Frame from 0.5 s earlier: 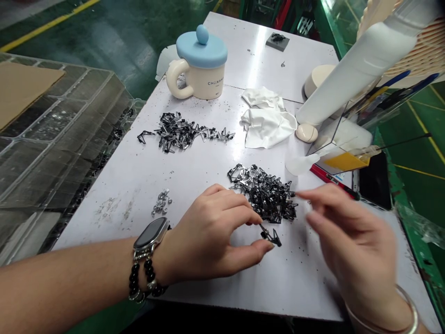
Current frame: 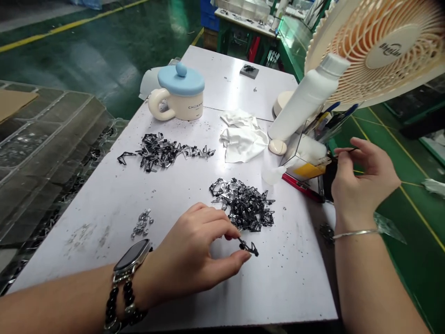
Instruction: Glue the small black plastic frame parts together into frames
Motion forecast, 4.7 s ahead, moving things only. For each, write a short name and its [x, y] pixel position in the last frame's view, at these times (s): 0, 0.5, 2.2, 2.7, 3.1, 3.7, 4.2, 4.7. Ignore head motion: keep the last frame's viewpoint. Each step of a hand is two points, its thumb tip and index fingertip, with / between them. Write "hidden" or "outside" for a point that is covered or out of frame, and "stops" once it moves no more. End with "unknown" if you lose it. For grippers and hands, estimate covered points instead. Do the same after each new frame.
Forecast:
black plastic frame part: [249, 248] [247, 248] [250, 250] [252, 253] [254, 263] [256, 268] [256, 271] [256, 267]
thin black stick tool: [320, 188] [318, 218] hidden hidden hidden [415, 140] [384, 149] hidden
left hand: [243, 251]/[240, 242] [246, 253]/[240, 241] [242, 251]/[245, 242] [242, 254]/[247, 244] [244, 263]/[251, 253] [246, 267]/[252, 259] [246, 271]/[253, 262] [244, 264]/[253, 256]

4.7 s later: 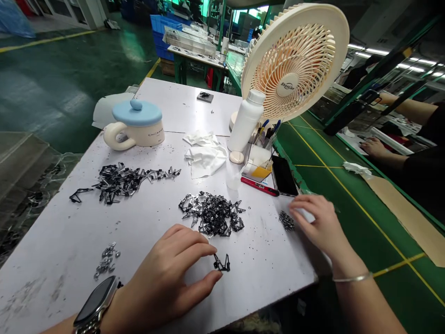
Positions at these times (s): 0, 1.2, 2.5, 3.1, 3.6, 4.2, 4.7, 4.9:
black plastic frame part: [222, 263] [221, 259] [222, 261] [220, 259] [215, 248] stops
small flat silver piece: hidden hidden [271, 229] [261, 225] [242, 235] [237, 232] [228, 234] [224, 238]
left hand: [212, 265]/[218, 255] [212, 261]/[217, 250] [214, 263]/[218, 253] [214, 260]/[218, 250] [209, 255]/[212, 238] [210, 253]/[211, 238] [209, 253]/[208, 239] [208, 252]/[207, 238]
right hand: [293, 209]/[289, 207] [283, 232]/[280, 231] [274, 235]/[276, 230] [264, 233]/[266, 225] [243, 238]/[238, 237] [240, 238]/[236, 230] [237, 242]/[230, 237] [230, 239]/[224, 236]

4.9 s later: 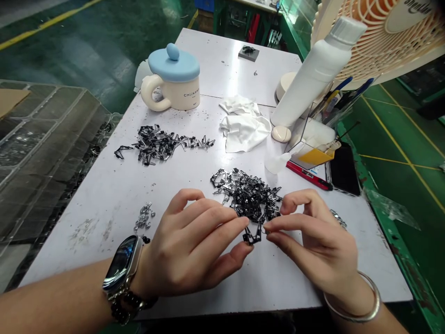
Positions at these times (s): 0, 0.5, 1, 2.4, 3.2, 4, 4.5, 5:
black plastic frame part: [253, 235] [252, 235] [252, 237] [257, 243] [253, 247] [247, 231] [244, 229] [244, 229]
thin black stick tool: [343, 135] [343, 135] [343, 135] [343, 135] [343, 135] [352, 134] [341, 156] [320, 199]
left hand: [245, 240]/[247, 225] [242, 243]/[246, 227] [244, 243]/[247, 227] [256, 240]/[260, 239] [258, 247]/[252, 244] [252, 230]/[244, 232] [246, 228]/[237, 229] [246, 228]/[239, 229]
right hand: [271, 231]/[267, 226] [267, 228]/[263, 224] [265, 233]/[263, 228] [254, 246]/[260, 230] [251, 248]/[254, 234] [356, 135]/[361, 128] unknown

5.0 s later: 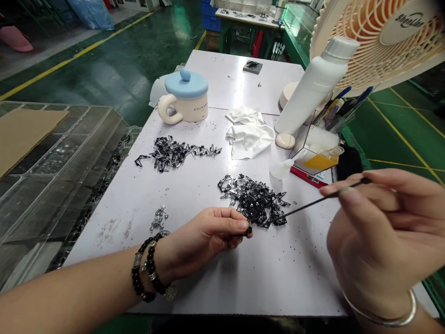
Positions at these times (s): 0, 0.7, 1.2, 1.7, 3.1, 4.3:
black plastic frame part: [249, 229] [248, 230] [250, 230] [249, 232] [252, 243] hidden
thin black stick tool: [316, 201] [294, 207] hidden hidden [348, 127] hidden
left hand: [251, 229]/[244, 230] [252, 229]/[244, 230] [253, 229]/[246, 232] [252, 232]/[246, 232] [257, 242]/[253, 239] [187, 158]/[189, 152]
right hand: [342, 189]/[377, 175] [318, 194]/[351, 179] unknown

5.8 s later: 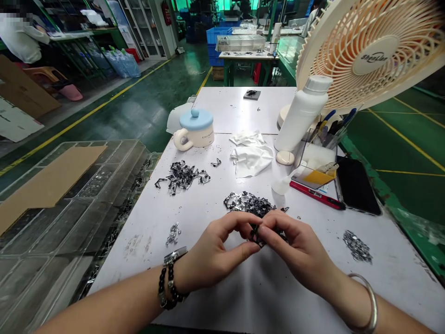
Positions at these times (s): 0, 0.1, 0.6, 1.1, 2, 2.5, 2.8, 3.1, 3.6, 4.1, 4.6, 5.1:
translucent glue bottle with long nozzle: [280, 186] [280, 186] [280, 186] [296, 177] [306, 213] [305, 212] [305, 212] [305, 212] [317, 213] [316, 213] [315, 213] [331, 191]
black plastic frame part: [257, 235] [258, 238] [258, 239] [260, 245] [264, 260] stops
left hand: [257, 246]/[261, 224] [259, 249]/[264, 227] [256, 252]/[256, 232] [255, 255]/[254, 237] [260, 270]/[261, 249] [260, 271]/[261, 250] [260, 272]/[261, 250] [260, 269]/[263, 248] stops
right hand: [260, 229]/[261, 241] [259, 231]/[258, 241] [261, 233]/[262, 228] [291, 182]/[304, 185] [308, 211]/[306, 209] [306, 211]/[304, 208] [306, 210]/[309, 214] [307, 210]/[309, 214] [321, 210]/[328, 220] [318, 210]/[327, 221] [317, 209]/[327, 221] [335, 184]/[331, 195]

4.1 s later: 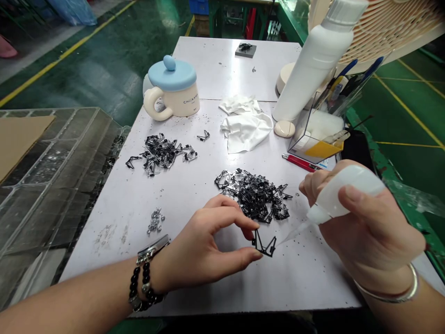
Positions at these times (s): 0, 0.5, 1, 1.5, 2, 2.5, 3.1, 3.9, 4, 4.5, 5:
translucent glue bottle with long nozzle: [344, 193] [344, 193] [362, 163] [277, 161] [272, 163] stops
black plastic frame part: [264, 245] [264, 245] [265, 246] [276, 299] hidden hidden [258, 255] [247, 228] [247, 227] [245, 226] [244, 226]
tiny silver fitting: hidden hidden hidden hidden hidden hidden [268, 222] [258, 229] [256, 226] [248, 224] [247, 224]
left hand: [258, 255]/[262, 233] [257, 256]/[261, 233] [258, 257]/[262, 233] [271, 315]/[273, 279] outside outside [254, 260]/[257, 243] [243, 231]/[245, 219] stops
right hand: [343, 188]/[350, 201] [343, 188]/[349, 202] [363, 153]/[353, 168] [280, 170]/[302, 151] [167, 226]/[172, 224] [191, 213]/[185, 215] [274, 225]/[274, 220] [263, 234]/[259, 230] [263, 234]/[258, 229] [254, 224]/[248, 223] [252, 223]/[248, 223]

